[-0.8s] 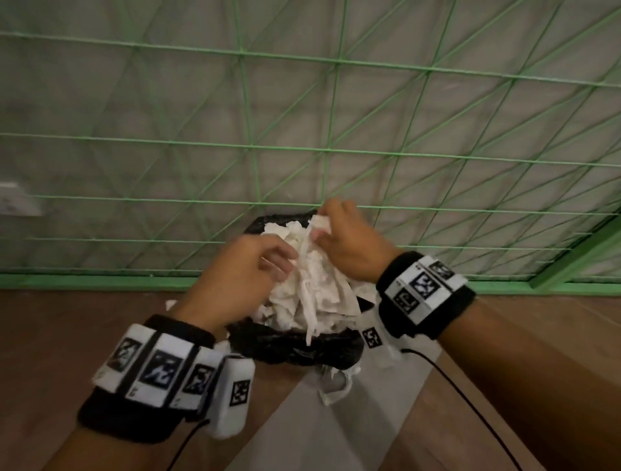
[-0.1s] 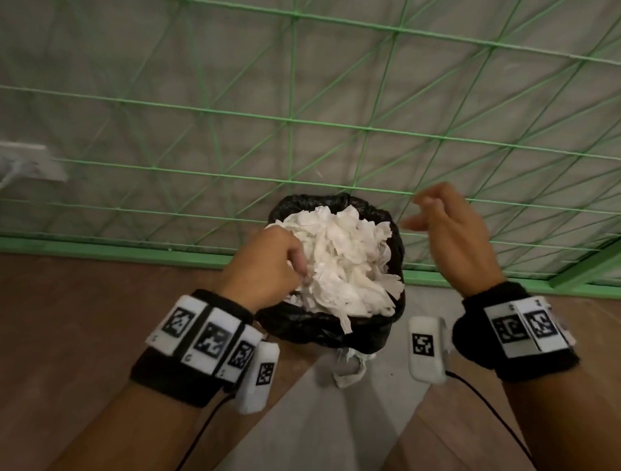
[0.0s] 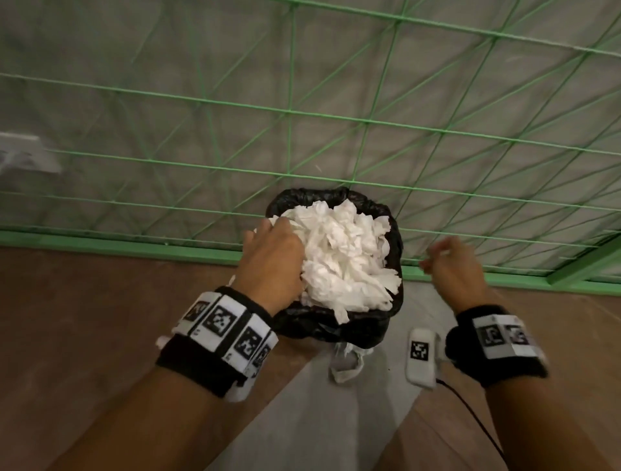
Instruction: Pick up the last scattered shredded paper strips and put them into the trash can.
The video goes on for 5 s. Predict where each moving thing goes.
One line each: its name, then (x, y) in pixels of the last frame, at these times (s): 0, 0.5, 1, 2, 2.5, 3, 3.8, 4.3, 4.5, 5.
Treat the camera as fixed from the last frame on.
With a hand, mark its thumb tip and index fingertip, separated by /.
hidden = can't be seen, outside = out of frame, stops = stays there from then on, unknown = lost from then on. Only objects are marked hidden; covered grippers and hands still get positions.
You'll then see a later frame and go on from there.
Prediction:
heap of white shredded paper: (342, 257) (342, 257) (342, 257) (342, 257) (342, 257) (342, 257) (342, 257) (315, 255) (327, 257) (334, 260)
curled white paper strip: (347, 362) (335, 355) (322, 342) hidden hidden hidden hidden hidden hidden hidden
left hand: (296, 273)/(300, 270) (219, 271)/(216, 262) (229, 334)/(226, 323) (266, 221)/(277, 193) unknown
right hand: (424, 257)/(422, 254) (334, 385)/(326, 374) (321, 346)/(313, 350) (435, 232)/(415, 203) unknown

